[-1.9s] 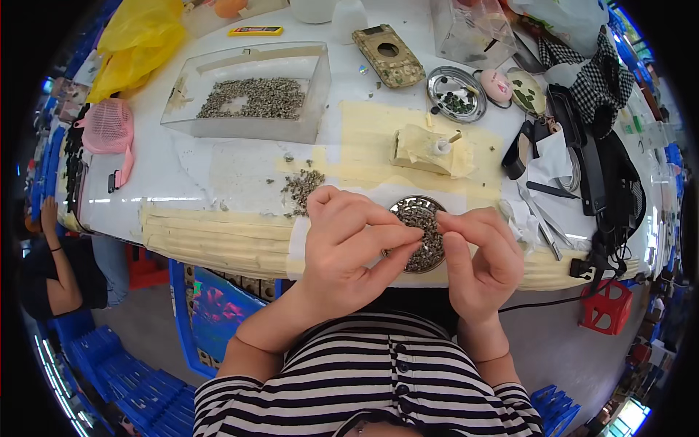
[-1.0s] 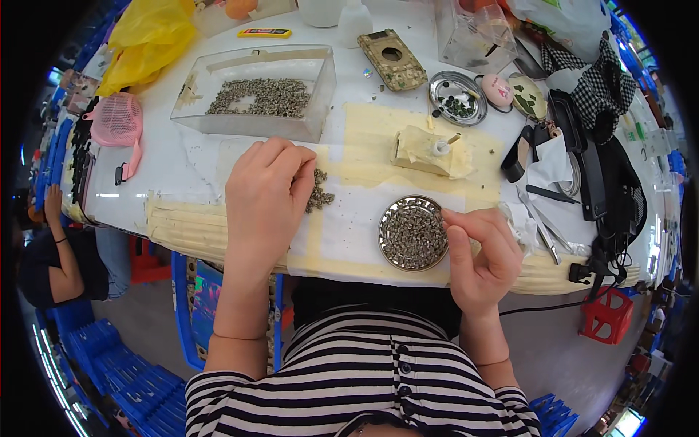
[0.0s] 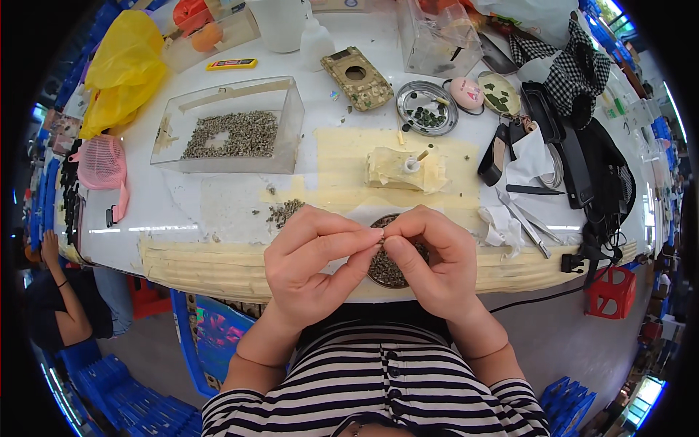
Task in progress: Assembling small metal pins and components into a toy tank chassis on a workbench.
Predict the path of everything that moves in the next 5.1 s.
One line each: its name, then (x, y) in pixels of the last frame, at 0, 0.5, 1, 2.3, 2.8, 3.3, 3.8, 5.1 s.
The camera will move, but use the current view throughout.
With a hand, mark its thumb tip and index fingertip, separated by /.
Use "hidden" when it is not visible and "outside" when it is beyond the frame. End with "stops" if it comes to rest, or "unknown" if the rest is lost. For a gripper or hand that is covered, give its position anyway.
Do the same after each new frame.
tiny olive model part: (382, 237) (382, 239) (383, 245) (379, 248) (365, 243) (369, 245) (369, 243) hidden
left hand: (371, 247)/(376, 229) (372, 249)/(373, 231) (378, 256)/(378, 235) (373, 252)/(371, 236) (362, 248)/(359, 237) (365, 251)/(363, 235) (362, 247)/(362, 234) (296, 209)/(291, 204)
right hand: (384, 241)/(382, 238) (385, 240)/(385, 238) (384, 243)/(384, 243) (383, 252)/(393, 244) (377, 261)/(375, 241) (384, 256)/(376, 236) (380, 256)/(381, 236) (408, 243)/(406, 233)

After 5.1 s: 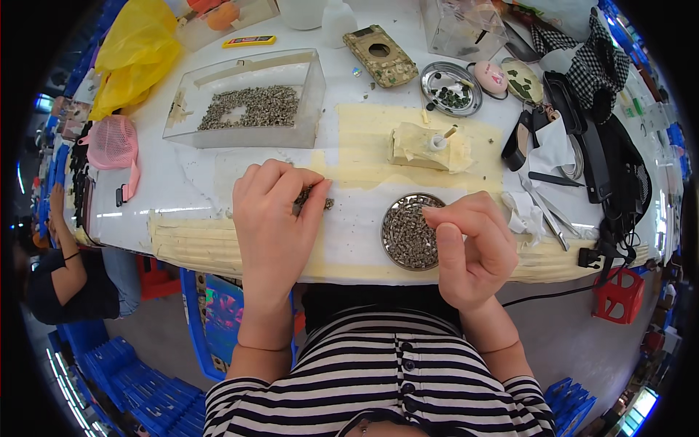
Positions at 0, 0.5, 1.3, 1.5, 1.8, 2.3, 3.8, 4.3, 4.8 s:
tiny olive model part: hidden hidden (386, 218) (390, 229) (394, 231) (396, 229) (402, 225) (397, 217) (393, 217)
left hand: (314, 185)/(309, 180) (323, 194)/(318, 189) (374, 222)/(362, 203) (384, 236)/(364, 216) (387, 241)/(380, 217) (387, 242)/(390, 223) (390, 238)/(393, 219) (384, 224)/(386, 209) (384, 220)/(386, 205)
right hand: (431, 224)/(430, 213) (428, 223)/(426, 213) (403, 229)/(404, 214) (397, 231)/(398, 217) (397, 234)/(404, 223) (400, 234)/(407, 221) (406, 231)/(416, 224) (406, 227)/(412, 215) (404, 228)/(403, 207)

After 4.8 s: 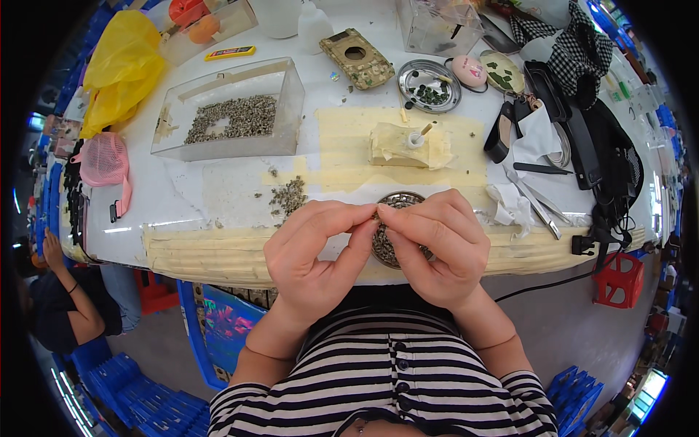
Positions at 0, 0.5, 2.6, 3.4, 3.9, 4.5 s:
thin wooden applicator stick: (426, 130) hidden (446, 164) (429, 168) (425, 167) (417, 128)
tiny olive model part: (376, 216) (393, 197) hidden (383, 203) (382, 204) (373, 207)
left hand: (368, 221)/(367, 205) (378, 206)/(380, 191) unknown
right hand: (389, 227)/(384, 206) (439, 134)/(445, 117) (442, 158)/(450, 157) (425, 168)/(438, 170) (421, 166)/(434, 171) (427, 152)/(440, 140)

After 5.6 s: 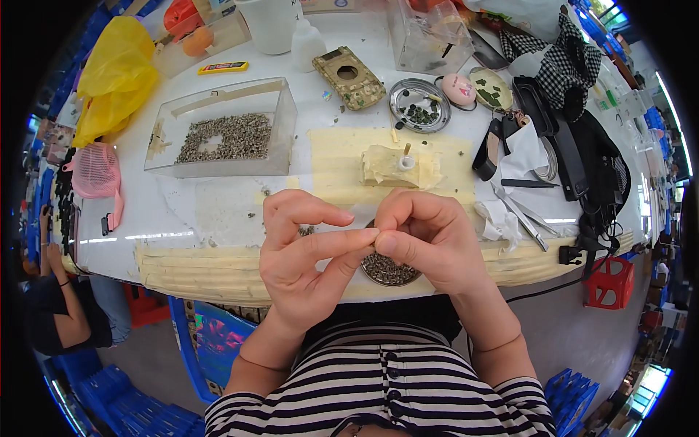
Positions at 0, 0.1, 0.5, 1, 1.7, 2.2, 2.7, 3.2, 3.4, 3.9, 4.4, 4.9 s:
tiny olive model part: (375, 241) (374, 242) (375, 230) (370, 231) (364, 226) (374, 229) (362, 226) (376, 236) (372, 230) (364, 229) (378, 235) (365, 228)
left hand: (371, 248)/(373, 234) (371, 248)/(373, 234) (363, 235)/(363, 226) (361, 236)/(361, 227) (356, 233)/(355, 225) (362, 238)/(365, 226) (355, 234)/(356, 226) (366, 240)/(370, 231) (361, 235)/(364, 228) (357, 237)/(359, 230) (366, 242)/(371, 234) (357, 236)/(356, 229)
right hand: (375, 239)/(382, 236) (375, 240)/(382, 237) (384, 231)/(384, 223) (372, 243)/(367, 227) (369, 243)/(368, 218) (375, 243)/(379, 225) (369, 244)/(368, 218) (375, 250)/(371, 234) (375, 244)/(379, 227) (369, 248)/(366, 220) (379, 247)/(384, 230) (368, 248)/(368, 223)

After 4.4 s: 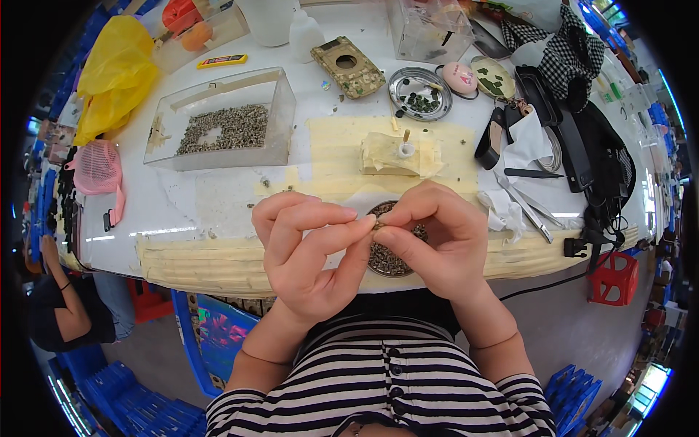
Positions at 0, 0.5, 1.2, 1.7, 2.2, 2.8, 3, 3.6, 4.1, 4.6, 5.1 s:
tiny olive model part: (377, 224) (363, 217) (367, 223) (375, 223) (364, 221) (368, 220) (367, 219) (375, 225) (379, 230) hidden hidden
left hand: (365, 232)/(370, 222) (356, 225)/(354, 218) (357, 230)/(361, 220) (365, 229)/(370, 220) (357, 226)/(358, 216) (359, 225)/(361, 215) (355, 226)/(355, 221) (364, 229)/(369, 217) (365, 235)/(374, 221) (364, 230)/(366, 218) (366, 234)/(363, 225)
right hand: (378, 236)/(382, 218) (367, 237)/(366, 210) (379, 239)/(368, 212) (377, 233)/(382, 221) (369, 239)/(366, 213) (372, 233)/(376, 211) (375, 232)/(375, 208) (376, 235)/(380, 213) (374, 239)/(373, 224) (371, 240)/(375, 223) (365, 248)/(364, 226)

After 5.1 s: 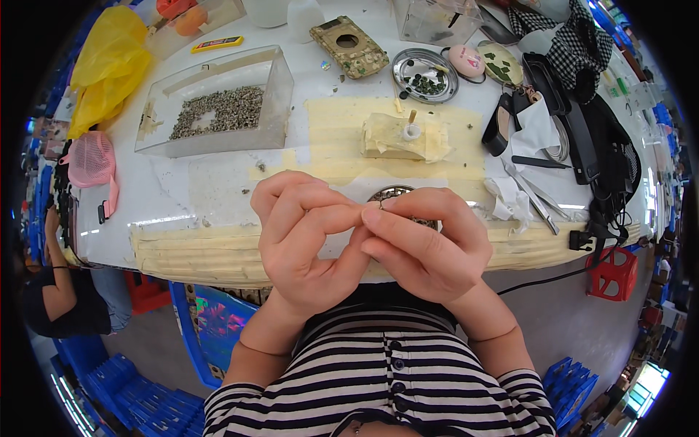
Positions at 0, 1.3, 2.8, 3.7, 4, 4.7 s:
left hand: (368, 221)/(365, 211) (362, 216)/(362, 208) (365, 212)/(368, 201) (365, 209)/(368, 201) (363, 207)/(365, 198) (367, 212)/(374, 204)
right hand: (368, 236)/(367, 213) (373, 226)/(375, 198) (380, 220)/(387, 198) (379, 219)/(388, 200) (381, 216)/(386, 196) (376, 221)/(380, 205)

